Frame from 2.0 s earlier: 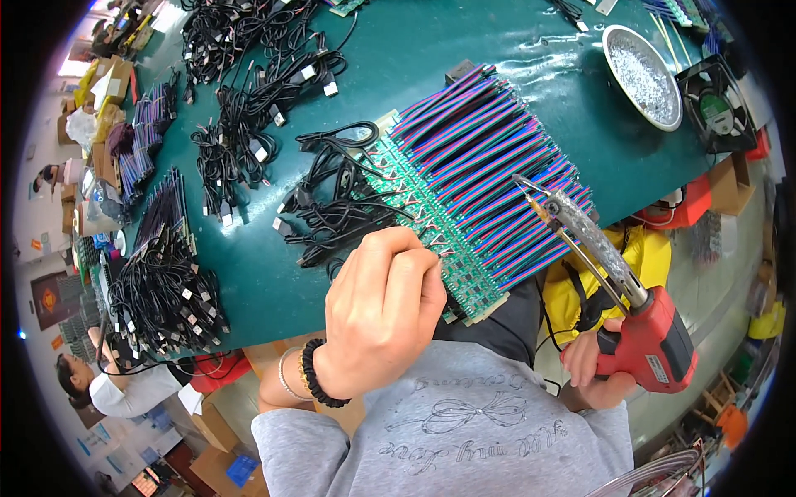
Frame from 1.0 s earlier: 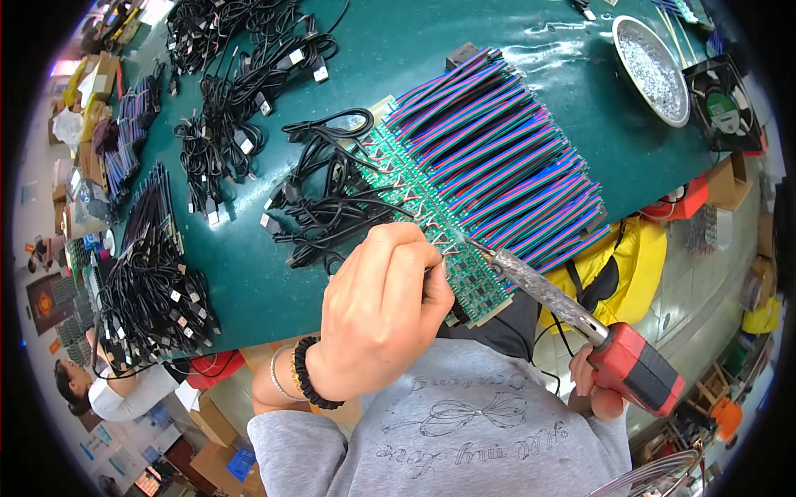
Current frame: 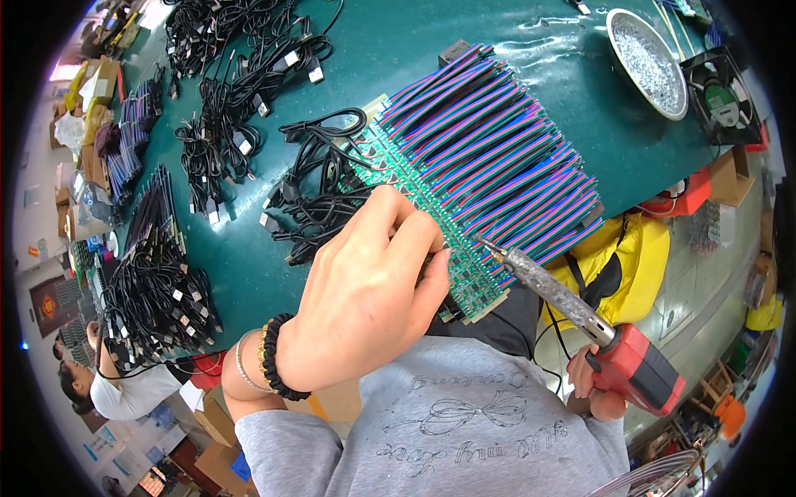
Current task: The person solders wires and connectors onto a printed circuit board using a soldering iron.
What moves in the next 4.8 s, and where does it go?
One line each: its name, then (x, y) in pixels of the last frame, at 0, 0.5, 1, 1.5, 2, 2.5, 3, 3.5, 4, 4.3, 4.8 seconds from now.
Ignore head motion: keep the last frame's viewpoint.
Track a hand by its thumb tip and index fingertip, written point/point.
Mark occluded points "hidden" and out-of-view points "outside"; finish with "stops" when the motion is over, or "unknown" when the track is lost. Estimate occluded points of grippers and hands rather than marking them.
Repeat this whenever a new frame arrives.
red soldering gun: (613, 347) (595, 350) (607, 346) (635, 303) (625, 282) (617, 263) (594, 230) (560, 258) (585, 253) (578, 259) (571, 251)
black USB cable: (425, 266) (425, 264) (426, 264) (403, 264) (380, 263) stops
black USB cable: hidden hidden hidden hidden (211, 121) (261, 192) (401, 325) (461, 328) (474, 322) (471, 319) (488, 341)
left hand: (431, 258)/(428, 247) (429, 257)/(425, 244) (430, 256)/(427, 242) (425, 242)/(417, 235) (212, 95)/(194, 84) (256, 187)/(249, 166) (412, 324)/(404, 314) (470, 340)/(465, 316) (478, 323)/(473, 318) (473, 321)/(473, 313) (468, 343)/(480, 333)
right hand: (600, 413)/(589, 372) (588, 421)/(581, 362) (583, 394)/(585, 386) (636, 393)/(599, 315) (631, 367)/(596, 292) (559, 331)/(580, 265) (518, 312)/(541, 242) (492, 336)/(506, 288) (491, 324)/(496, 308) (510, 337)/(520, 288) (502, 338)/(503, 321)

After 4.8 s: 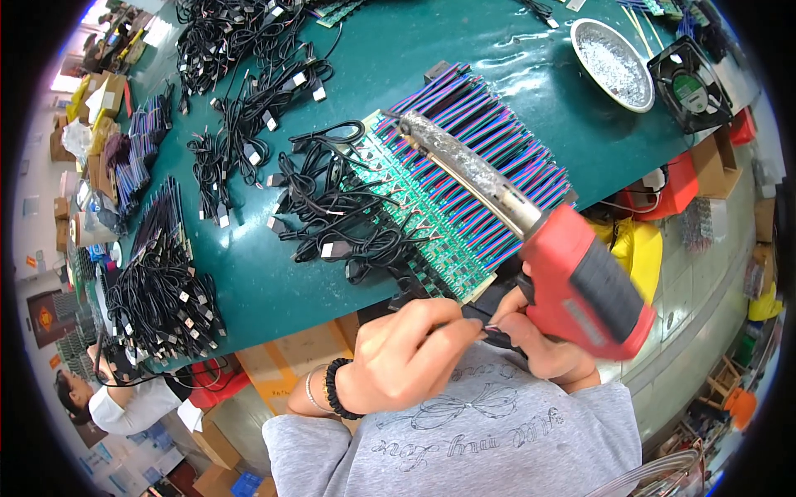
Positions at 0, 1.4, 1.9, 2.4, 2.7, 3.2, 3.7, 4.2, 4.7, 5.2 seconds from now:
red soldering gun: (552, 242) (613, 335) (618, 327) (627, 321) (626, 327) (614, 336) (605, 342) (597, 346) (606, 330) (628, 287)
black USB cable: (480, 328) (437, 254) (402, 252) (443, 256) (443, 257) (444, 258) hidden hidden hidden (406, 283)
left hand: (461, 327)/(470, 314) (430, 254)/(418, 249) (431, 257)/(422, 252) (436, 257)/(431, 247) (435, 257)/(433, 248) (431, 258)/(430, 250) (430, 256)/(426, 248) (435, 256)/(424, 252) (430, 254)/(426, 248) (312, 208)/(317, 185)
right hand: (494, 329)/(494, 312) (588, 396)/(586, 380) (622, 386)/(589, 347) (632, 406)/(591, 328) (635, 417)/(595, 341) (626, 418)/(594, 328) (597, 414)/(587, 385) (589, 406)/(580, 369) (603, 393)/(585, 376) (638, 361)/(598, 295)

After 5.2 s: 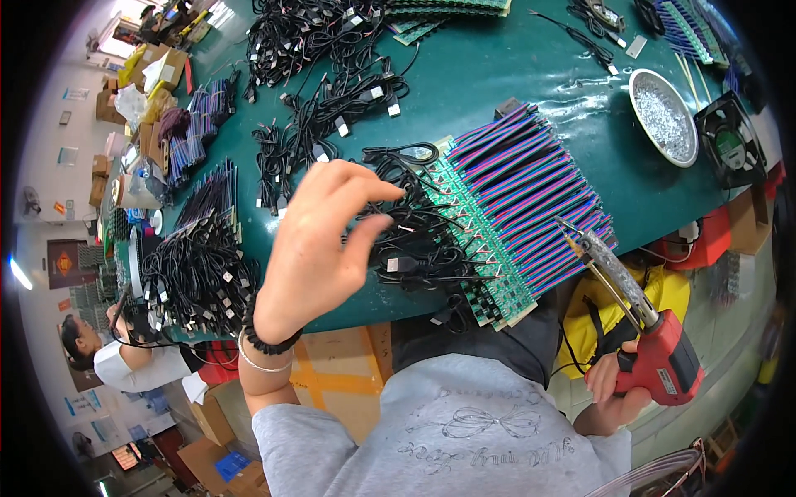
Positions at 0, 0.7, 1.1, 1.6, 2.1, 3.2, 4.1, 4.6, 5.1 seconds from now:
red soldering gun: (652, 333) (592, 284) (576, 266) (646, 356) (613, 382) (619, 378) (617, 391) (602, 390) (613, 390)
black USB cable: hidden (365, 336) (390, 328) (356, 284) (348, 269) (348, 262) hidden hidden hidden
left hand: (377, 219)/(387, 198) (484, 339)/(489, 334) (494, 351)/(503, 341) (475, 291)/(481, 288) (478, 283)/(482, 278) (480, 283)/(485, 275) (466, 302)/(491, 286) stops
right hand: (649, 404)/(623, 337) (534, 351)/(542, 306) (520, 354)/(517, 334) (606, 435)/(593, 353) (599, 422)/(593, 424) (599, 437)/(591, 422) (597, 442)/(587, 419) (588, 437)/(587, 417) (595, 425)/(592, 429)

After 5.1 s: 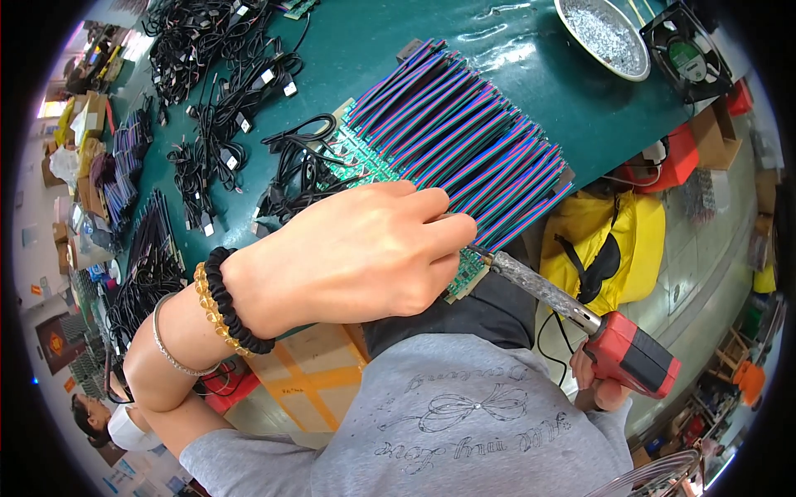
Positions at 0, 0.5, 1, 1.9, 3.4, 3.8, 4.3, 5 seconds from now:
red soldering gun: (604, 335) (594, 334) (620, 320) (626, 276) (629, 240) (544, 223) (539, 226) (562, 254)
black USB cable: hidden hidden hidden (241, 93) hidden (376, 307) (382, 313) (383, 318)
left hand: (414, 276)/(429, 253) (414, 272)/(428, 255) (419, 274)/(431, 253) (253, 89)/(244, 71) (331, 219)/(319, 213) (462, 327)/(462, 319) (458, 333)/(459, 323) (455, 333)/(461, 325)
right hand: (593, 375)/(591, 379) (594, 365)/(582, 376) (616, 388)/(593, 339) (637, 357)/(595, 284) (571, 309)/(579, 247) (499, 313)/(489, 301) (486, 328)/(498, 257) (503, 314)/(510, 301)

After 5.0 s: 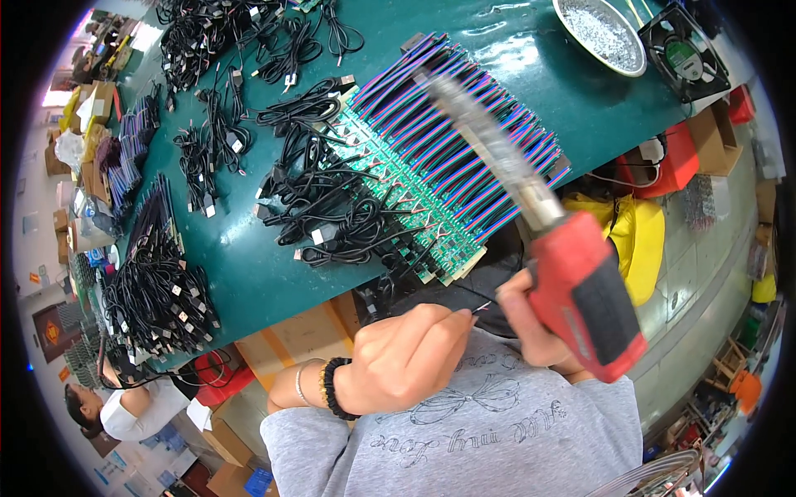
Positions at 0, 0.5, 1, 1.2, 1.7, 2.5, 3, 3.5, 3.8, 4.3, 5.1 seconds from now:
red soldering gun: (560, 242) (637, 333) (603, 337) (616, 338) (625, 317) (627, 328) (620, 343) (606, 341) (609, 340) (608, 343) (602, 340)
black USB cable: (379, 298) (424, 277) (424, 277) (423, 277) (423, 273) (426, 267) (449, 252) (424, 260) (443, 246) (442, 248) (451, 244)
left hand: (452, 317)/(458, 307) (435, 250)/(426, 245) (432, 250)/(431, 242) (436, 247)/(432, 241) (433, 247)/(430, 241) (436, 255)/(429, 251) (441, 255)/(435, 252) (433, 257)/(428, 249) (426, 250)/(427, 243) (427, 252)/(429, 241) (435, 250)/(431, 240)
right hand: (500, 302)/(507, 288) (604, 410)/(594, 363) (602, 400)/(587, 366) (597, 408)/(585, 370) (630, 405)/(587, 323) (626, 416)/(598, 326) (620, 420)/(601, 347) (594, 402)/(581, 376) (594, 404)/(583, 369) (591, 388)/(584, 375) (596, 403)/(583, 366)

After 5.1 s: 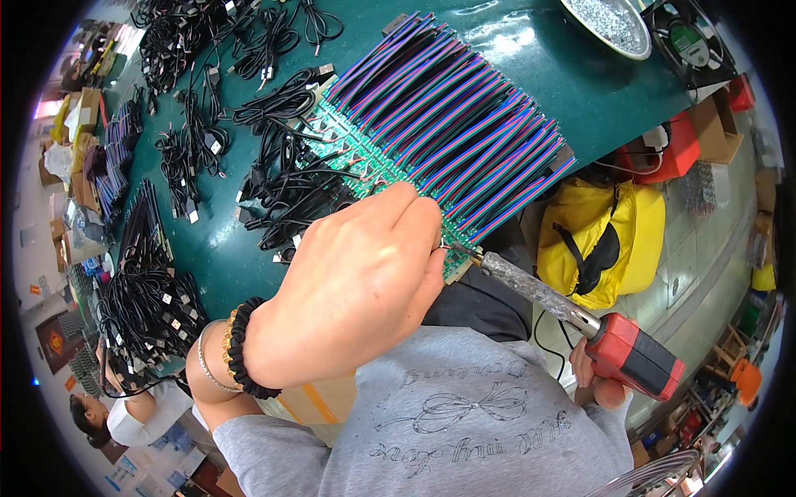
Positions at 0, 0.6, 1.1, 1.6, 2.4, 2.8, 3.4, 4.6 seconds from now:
red soldering gun: (604, 337) (612, 335) (605, 336) (621, 328) (626, 261) (613, 225) (514, 214) (615, 342)
black USB cable: (440, 247) (440, 247) (440, 248) (443, 247) (366, 284) (366, 284) (366, 284) hidden
black USB cable: (264, 43) (264, 43) (264, 43) (264, 43) (262, 47) (322, 119) (458, 290) hidden
left hand: (423, 254)/(418, 245) (421, 254)/(412, 242) (421, 254)/(410, 246) (423, 253)/(416, 245) (261, 80)/(286, 51) (396, 264)/(379, 255) (458, 314)/(451, 310) (403, 271)/(425, 259)
right hand: (598, 403)/(585, 364) (593, 373)/(588, 377) (600, 400)/(591, 345) (610, 386)/(588, 341) (640, 347)/(588, 272) (576, 310)/(573, 235) (472, 312)/(485, 255) (605, 385)/(589, 377)

